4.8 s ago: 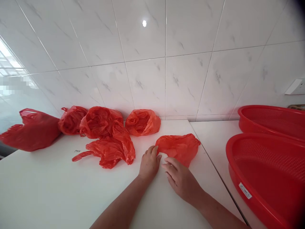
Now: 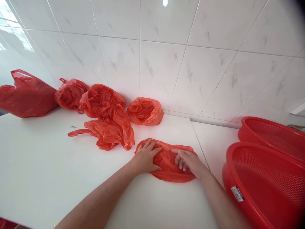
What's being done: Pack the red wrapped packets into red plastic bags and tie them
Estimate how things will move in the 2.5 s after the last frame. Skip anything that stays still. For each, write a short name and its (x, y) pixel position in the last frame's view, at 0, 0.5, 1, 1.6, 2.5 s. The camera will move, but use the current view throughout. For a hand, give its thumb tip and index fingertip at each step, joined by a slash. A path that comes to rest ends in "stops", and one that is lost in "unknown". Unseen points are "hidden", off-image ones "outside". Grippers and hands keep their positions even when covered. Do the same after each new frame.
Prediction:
red plastic bag: (168, 160) (168, 162) (168, 159) (169, 158) (161, 147)
left hand: (160, 171)/(162, 148) (156, 172)/(161, 148) (159, 160)/(157, 147) (162, 156)/(167, 154) (160, 158)/(164, 156)
right hand: (178, 150)/(172, 150) (186, 145)/(180, 143) (164, 166)/(164, 151) (166, 164)/(165, 151) (175, 184)/(169, 172)

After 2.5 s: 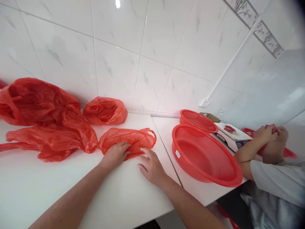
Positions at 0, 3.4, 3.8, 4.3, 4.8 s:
red plastic bag: (128, 141) (133, 144) (130, 143) (118, 138) (116, 137)
red plastic colander: (204, 156) (219, 159) (193, 132) stops
red plastic colander: (198, 122) (198, 122) (198, 122) (173, 126) (175, 146)
left hand: (127, 151)/(131, 148) (128, 154)/(132, 154) (128, 152)/(131, 152) (120, 146)/(122, 146) (120, 145)/(121, 143)
right hand: (142, 165)/(137, 158) (229, 143)/(223, 126) (181, 142)/(180, 132) (173, 140)/(172, 136) (185, 153)/(185, 156)

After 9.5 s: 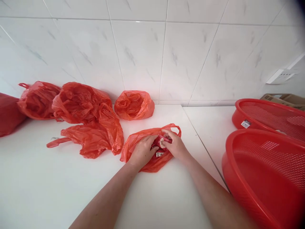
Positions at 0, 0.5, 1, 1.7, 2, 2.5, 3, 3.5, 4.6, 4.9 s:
red plastic bag: (150, 149) (157, 146) stops
pink-red packet with heart label: (163, 142) (168, 137) (157, 145) (156, 142) (158, 139) (157, 140) (156, 139) (151, 134) (150, 134) (151, 131)
red packet with rectangular white label: (160, 154) (160, 154) (160, 154) (160, 154) (160, 154) (160, 154) (160, 154) (163, 153) (165, 151) (165, 135)
left hand: (155, 146)/(159, 137) (157, 147)/(159, 133) (155, 142)/(152, 132) (153, 140)/(150, 135) (158, 144)/(155, 136) (156, 144)/(153, 136) (155, 142)/(152, 137) (149, 138)/(147, 135) (147, 136)/(146, 134) (148, 132)/(147, 133)
right hand: (163, 141)/(161, 130) (174, 135)/(170, 127) (162, 141)/(160, 133) (164, 145)/(168, 151) (166, 142)/(169, 149) (164, 143)/(168, 151) (164, 144)/(168, 150) (169, 159)/(164, 151) (164, 157)/(164, 153) (166, 142)/(165, 140)

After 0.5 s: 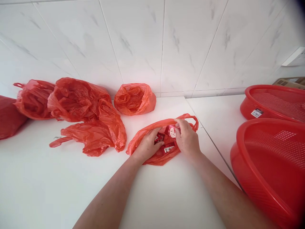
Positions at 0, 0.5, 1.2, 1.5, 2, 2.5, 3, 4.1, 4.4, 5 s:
pink-red packet with heart label: (173, 132) (161, 141) (160, 137) (162, 134) (161, 135) (160, 134) (154, 130) (153, 129) (154, 126) (157, 126)
red packet with rectangular white label: (169, 149) (169, 149) (169, 149) (169, 149) (169, 149) (169, 149) (168, 149) (170, 147) (170, 130) (182, 124)
left hand: (161, 142)/(163, 128) (159, 138)/(155, 127) (156, 135)/(153, 131) (162, 140)/(159, 132) (161, 139)/(156, 131) (159, 138)/(155, 132) (152, 134)/(150, 131) (150, 132)/(149, 130) (151, 127)/(150, 128) (154, 126)/(153, 125)
right hand: (178, 129)/(174, 121) (166, 136)/(164, 128) (169, 140)/(173, 146) (171, 137)/(175, 144) (169, 138)/(174, 146) (169, 139)/(173, 145) (174, 154)/(169, 146) (169, 153)/(169, 148) (171, 137)/(169, 135) (183, 122)/(176, 127)

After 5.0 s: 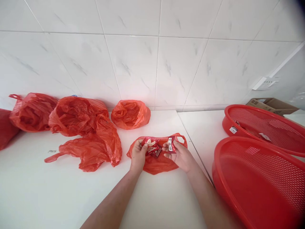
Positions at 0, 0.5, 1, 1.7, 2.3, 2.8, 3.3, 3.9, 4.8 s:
red packet with rectangular white label: (171, 144) (164, 147) (165, 147) (162, 147) (160, 146) (160, 146) (159, 146) (157, 146) (148, 139)
left hand: (148, 143)/(147, 141) (145, 141)/(145, 141) (146, 142)/(145, 141) (147, 142)/(146, 141) (149, 143)/(146, 137) (150, 146)/(150, 137) (156, 150)/(154, 139) (156, 151)/(152, 142) (148, 143)/(145, 138)
right hand: (172, 140)/(167, 143) (168, 142)/(161, 143) (166, 146)/(163, 143) (166, 145)/(164, 146) (164, 146)/(162, 146) (164, 147)/(162, 145) (163, 147)/(161, 146) (164, 147)/(160, 147) (159, 155)/(157, 150)

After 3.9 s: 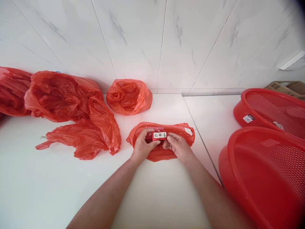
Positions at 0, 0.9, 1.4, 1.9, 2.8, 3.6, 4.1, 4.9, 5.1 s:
red packet with rectangular white label: (160, 135) (149, 127) (149, 127) (150, 128) (154, 133) (155, 133) (155, 134) (147, 131) (145, 129)
dark red packet with diamond label: hidden (159, 140) (166, 135) (166, 137) (160, 141) (161, 143) (160, 143) (155, 137) (152, 135)
left hand: (158, 140)/(154, 131) (149, 132)/(146, 126) (150, 132)/(146, 126) (152, 133)/(147, 127) (154, 137)/(151, 127) (157, 138)/(153, 129) (155, 136)/(153, 131) (147, 131)/(144, 130) (144, 130)/(141, 129)
right hand: (168, 137)/(163, 136) (162, 144)/(159, 139) (173, 133)/(171, 137) (172, 134)/(172, 141) (166, 137)/(165, 141) (163, 140)/(162, 137) (163, 139)/(163, 137) (161, 140)/(157, 133) (160, 143)/(156, 130)

